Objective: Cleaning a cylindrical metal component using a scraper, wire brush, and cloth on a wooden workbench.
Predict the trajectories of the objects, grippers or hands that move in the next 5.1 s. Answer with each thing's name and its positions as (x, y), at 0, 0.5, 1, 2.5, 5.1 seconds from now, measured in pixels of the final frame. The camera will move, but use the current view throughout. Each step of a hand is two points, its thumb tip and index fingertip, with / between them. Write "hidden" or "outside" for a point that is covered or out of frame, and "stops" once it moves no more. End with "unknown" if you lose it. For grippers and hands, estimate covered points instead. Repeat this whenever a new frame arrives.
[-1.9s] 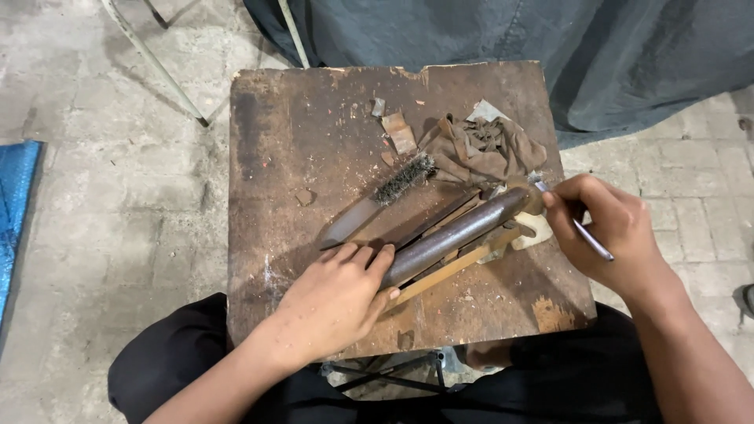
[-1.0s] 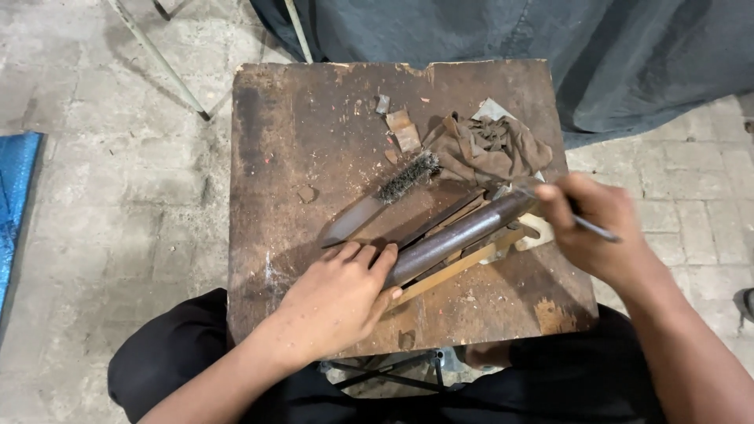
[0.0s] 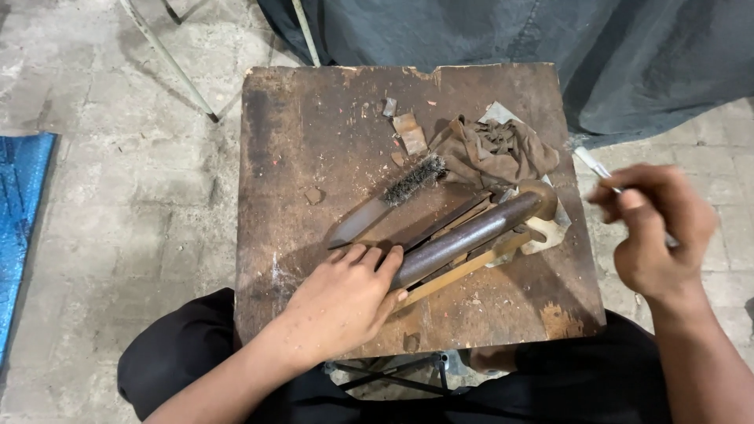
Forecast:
thin metal scraper tool: (624, 198) (591, 215) (619, 224) (556, 219) (547, 366)
left hand: (403, 291)/(399, 248) (403, 290)/(399, 247) (404, 291)/(401, 248) (399, 294)/(404, 246) (406, 310)/(406, 259)
right hand: (635, 189)/(612, 183) (604, 219)/(570, 221) (630, 229)/(598, 231) (558, 222)/(537, 239) (547, 387)/(539, 371)

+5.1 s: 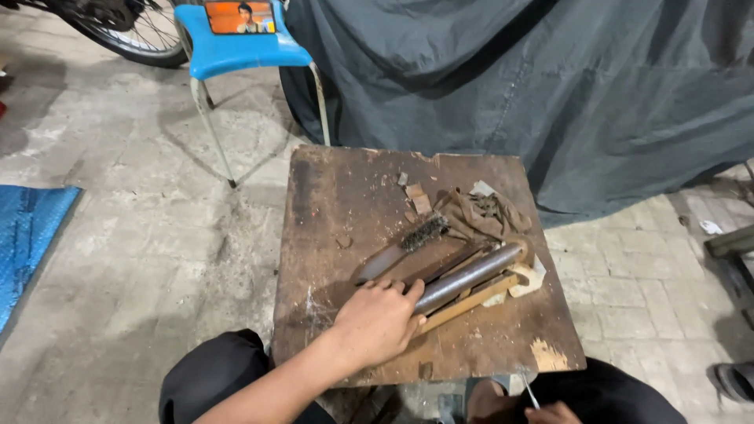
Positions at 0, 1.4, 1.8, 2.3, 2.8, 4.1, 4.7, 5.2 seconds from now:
thin metal scraper tool: (535, 404) (580, 257) (568, 251) (529, 244) (559, 240) (514, 244) (540, 239) (517, 243)
right hand: (537, 423)/(528, 412) (574, 251)/(564, 250) (561, 249)/(554, 261) (524, 243)/(523, 257) (545, 236)/(545, 247) (509, 245)/(512, 253) (534, 236)/(538, 252) (517, 240)/(519, 256)

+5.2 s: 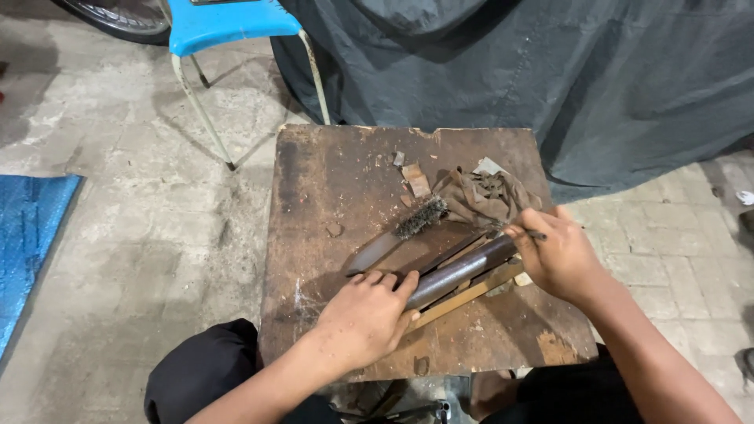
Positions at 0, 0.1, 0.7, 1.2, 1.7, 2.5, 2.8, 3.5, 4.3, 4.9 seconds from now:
thin metal scraper tool: (521, 231) (542, 230) (523, 230) (559, 225) (536, 226) (541, 231) (515, 230) (528, 230) (528, 231) (575, 229)
right hand: (520, 228)/(523, 245) (539, 225)/(538, 245) (527, 229)/(528, 247) (548, 225)/(538, 235) (531, 226)/(537, 242) (530, 226)/(538, 244) (513, 229)/(516, 243) (524, 229)/(524, 240) (528, 226)/(528, 245) (555, 221)/(556, 243)

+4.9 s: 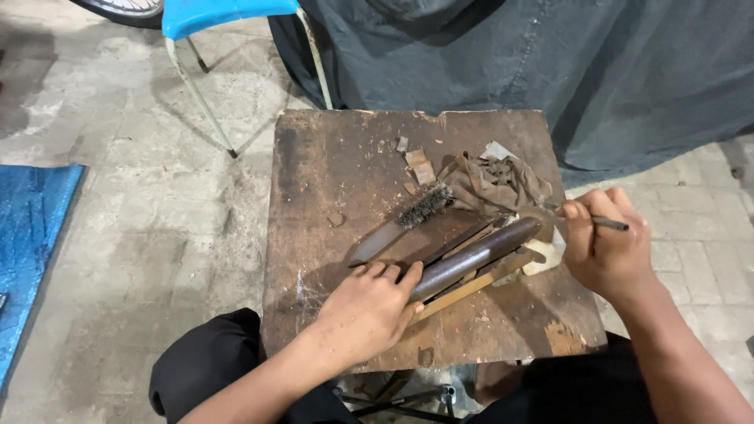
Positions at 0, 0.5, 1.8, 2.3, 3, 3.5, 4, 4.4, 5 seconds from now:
thin metal scraper tool: (586, 217) (547, 216) (521, 221) (545, 221) (553, 214) (573, 215) (586, 205) (551, 202) (524, 209)
right hand: (564, 208)/(565, 231) (547, 213)/(541, 234) (515, 215)/(517, 230) (537, 215)/(525, 226) (543, 203)/(539, 225) (546, 211)/(548, 214) (560, 202)/(564, 200) (532, 216)/(541, 207) (522, 217)/(530, 210)

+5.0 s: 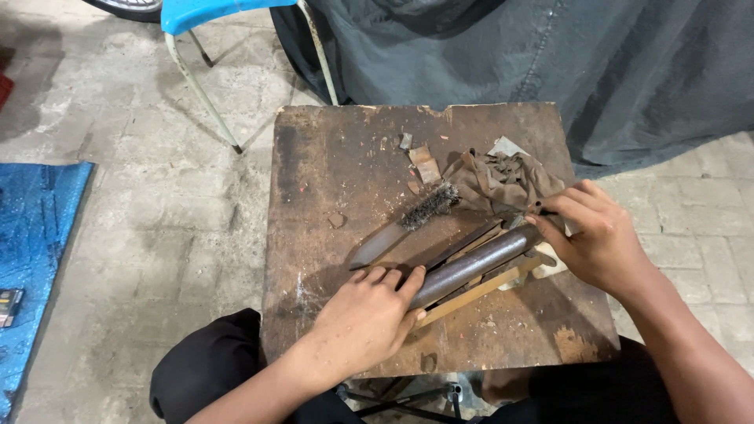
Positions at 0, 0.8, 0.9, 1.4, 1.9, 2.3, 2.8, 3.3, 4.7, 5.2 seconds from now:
thin metal scraper tool: (534, 212) (524, 208) (524, 208) (516, 206) (525, 207) (559, 198) (556, 193) (507, 194) (513, 224) (541, 206)
right hand: (532, 220)/(541, 212) (518, 216)/(527, 210) (519, 215)/(527, 210) (516, 216)/(520, 203) (518, 218)/(522, 209) (541, 223)/(551, 220) (543, 221)/(555, 215) (506, 214)/(512, 199) (507, 239)/(509, 238) (523, 224)/(531, 222)

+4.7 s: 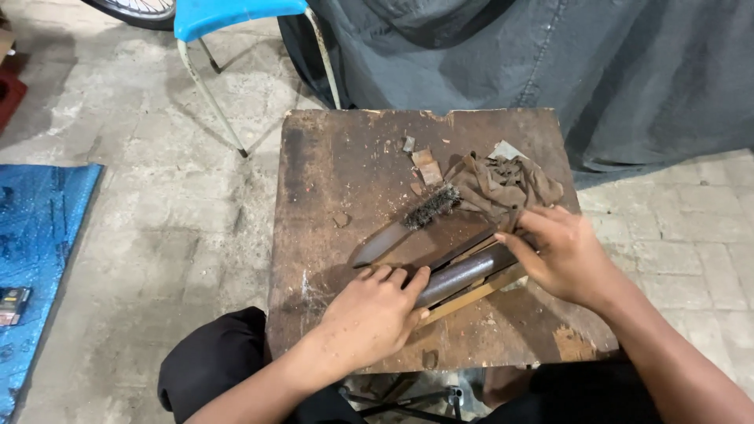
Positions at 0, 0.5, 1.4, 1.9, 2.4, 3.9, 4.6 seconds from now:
thin metal scraper tool: (512, 224) (539, 205) (534, 216) (549, 206) (545, 205) (516, 199) (525, 200)
right hand: (506, 238)/(509, 237) (522, 223)/(530, 222) (528, 231)/(528, 231) (540, 222)/(540, 223) (534, 218)/(542, 218) (516, 220)/(519, 207) (519, 217)/(527, 213)

